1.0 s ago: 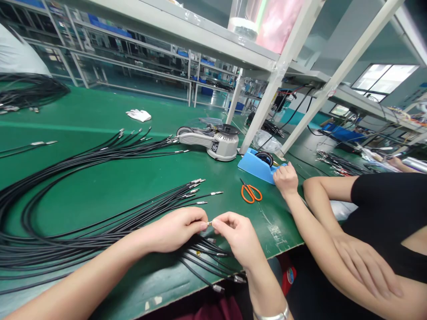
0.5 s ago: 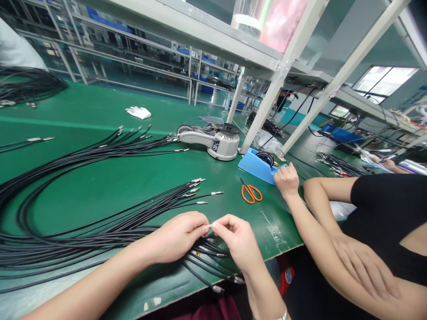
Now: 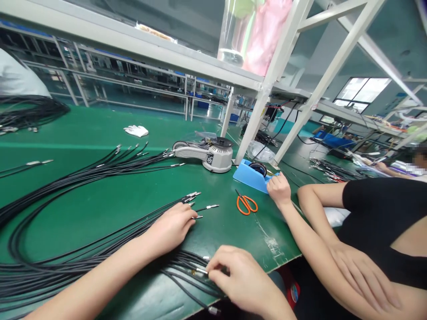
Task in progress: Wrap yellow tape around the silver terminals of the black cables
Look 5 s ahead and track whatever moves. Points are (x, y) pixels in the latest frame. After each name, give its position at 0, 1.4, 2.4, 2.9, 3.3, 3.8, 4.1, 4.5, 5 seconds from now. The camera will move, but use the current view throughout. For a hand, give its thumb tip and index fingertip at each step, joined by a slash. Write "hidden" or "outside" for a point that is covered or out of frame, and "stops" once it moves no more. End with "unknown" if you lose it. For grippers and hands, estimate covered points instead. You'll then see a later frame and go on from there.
piece of yellow tape: hidden hidden (220, 130) (218, 136) (214, 192) (205, 230) (202, 228) (200, 225) (200, 224)
right hand: (215, 270)/(210, 277) (205, 139)/(205, 141) (217, 129)/(218, 130) (220, 132)/(221, 132) (214, 188)/(212, 197) (207, 231)/(202, 237) (203, 230)/(200, 238) (200, 229)/(201, 240) (200, 227)/(201, 240)

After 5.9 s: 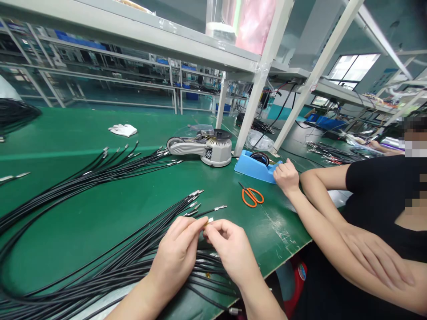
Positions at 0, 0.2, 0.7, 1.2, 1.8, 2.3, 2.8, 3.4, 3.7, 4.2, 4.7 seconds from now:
black cable with silver terminal: (209, 220) (207, 223) (203, 217) (202, 220) (203, 218) (201, 218) (198, 224) (209, 235) (216, 242) (210, 247) (216, 248)
piece of yellow tape: (206, 224) (205, 225) (204, 222) (204, 223) (202, 220) (200, 220) (198, 224) (210, 235) (213, 238) (217, 243) (221, 247)
left hand: (198, 230)/(209, 222) (199, 228)/(205, 226) (194, 225)/(200, 221) (196, 227)/(201, 229) (199, 221)/(201, 230) (200, 221)/(198, 230) (198, 230)/(194, 243) (210, 237)/(206, 249) (217, 239)/(211, 257) (195, 252)/(201, 251) (217, 252)/(216, 258)
right hand: (208, 227)/(206, 238) (207, 229)/(203, 237) (220, 223)/(213, 221) (207, 226)/(205, 232) (206, 224)/(202, 229) (203, 222)/(200, 228) (204, 226)/(202, 227) (217, 229)/(218, 236) (218, 240)/(218, 245) (223, 241)/(224, 246) (226, 243)/(225, 250)

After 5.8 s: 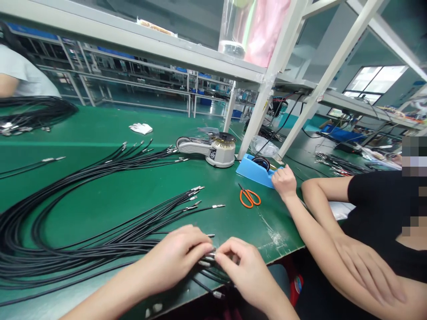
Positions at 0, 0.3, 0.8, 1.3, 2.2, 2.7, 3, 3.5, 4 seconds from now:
black cable with silver terminal: (213, 253) (229, 243) hidden hidden hidden hidden hidden hidden hidden
black cable with silver terminal: (211, 236) (211, 236) (209, 234) (214, 225) (212, 225) (212, 224) (214, 225) (215, 226) (210, 235)
left hand: (208, 241)/(211, 248) (201, 210)/(203, 212) (211, 208)/(215, 205) (215, 227)/(212, 236) (210, 228)/(206, 234) (212, 226)/(208, 235) (214, 224)/(210, 234) (215, 224)/(214, 235) (216, 204)/(217, 209)
right hand: (219, 256)/(216, 266) (239, 249)/(236, 257) (216, 235)/(212, 235) (217, 224)/(216, 227) (218, 222)/(218, 226) (218, 222)/(218, 225) (218, 223)/(218, 227) (218, 223)/(218, 227) (234, 224)/(231, 229)

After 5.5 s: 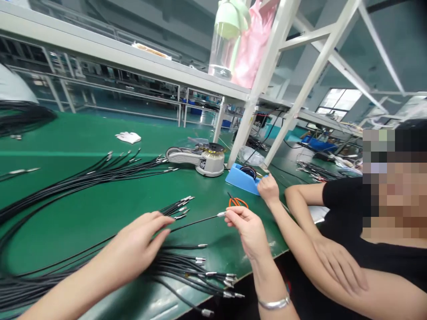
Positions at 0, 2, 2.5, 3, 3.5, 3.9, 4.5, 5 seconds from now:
black cable with silver terminal: (220, 215) hidden (213, 209) (216, 210) (217, 210) (218, 209) (216, 211) (216, 212)
piece of yellow tape: hidden (216, 154) (218, 216) (216, 214) stops
right hand: (228, 211)/(228, 211) (218, 150)/(217, 152) (220, 214)/(217, 218) (216, 215)/(214, 222) (216, 215)/(213, 221) (216, 214)/(214, 222) (216, 215)/(212, 220) (217, 215)/(212, 219)

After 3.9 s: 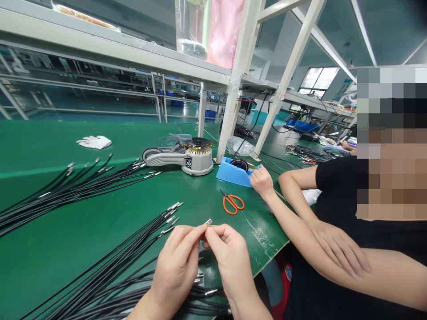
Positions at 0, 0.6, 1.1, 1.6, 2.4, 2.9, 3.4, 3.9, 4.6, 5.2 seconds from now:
black cable with silver terminal: (208, 222) (206, 223) (205, 226) (207, 228) (205, 225) (206, 232) (215, 237) (214, 242) (222, 248) (227, 255)
piece of yellow tape: (207, 225) (204, 227) (205, 228) (206, 232) (204, 227) (205, 234) (213, 238) (219, 242) (226, 248) (229, 256)
left hand: (198, 238)/(208, 229) (200, 231)/(203, 236) (203, 230)/(204, 241) (206, 232)/(204, 247) (204, 227)/(201, 242) (205, 235)/(195, 254) (209, 237)/(205, 251) (217, 244)/(214, 259) (210, 250)/(214, 242) (228, 260)/(224, 267)
right hand: (206, 229)/(205, 237) (206, 229)/(202, 234) (207, 229)/(203, 233) (209, 233)/(205, 237) (210, 232)/(210, 231) (210, 235)/(208, 239) (229, 220)/(217, 218) (219, 246)/(216, 247) (232, 245)/(230, 250) (236, 252)/(237, 259)

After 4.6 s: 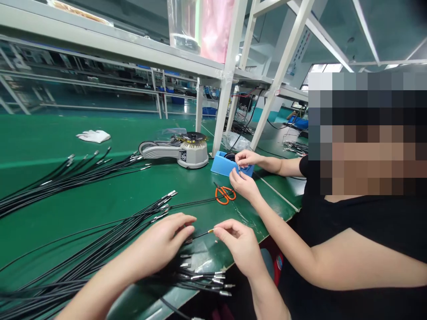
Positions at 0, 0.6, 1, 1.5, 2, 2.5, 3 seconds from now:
black cable with silver terminal: (208, 232) (213, 239) (215, 240) (214, 243) (209, 270) (207, 263) (207, 263)
black cable with silver terminal: hidden hidden hidden hidden hidden (153, 211) (165, 223)
piece of yellow tape: (211, 231) (214, 239) (216, 240) hidden hidden hidden hidden
left hand: (195, 232)/(200, 227) (212, 241)/(209, 249) (215, 240)/(211, 249) (213, 243)/(212, 255) (176, 226)/(180, 226) (151, 212)/(155, 214) (155, 218)/(165, 217)
right hand: (216, 229)/(215, 234) (220, 236)/(221, 242) (219, 235)/(220, 243) (216, 243)/(218, 251) (217, 264)/(221, 273) (187, 219)/(180, 218) (172, 219)/(174, 220)

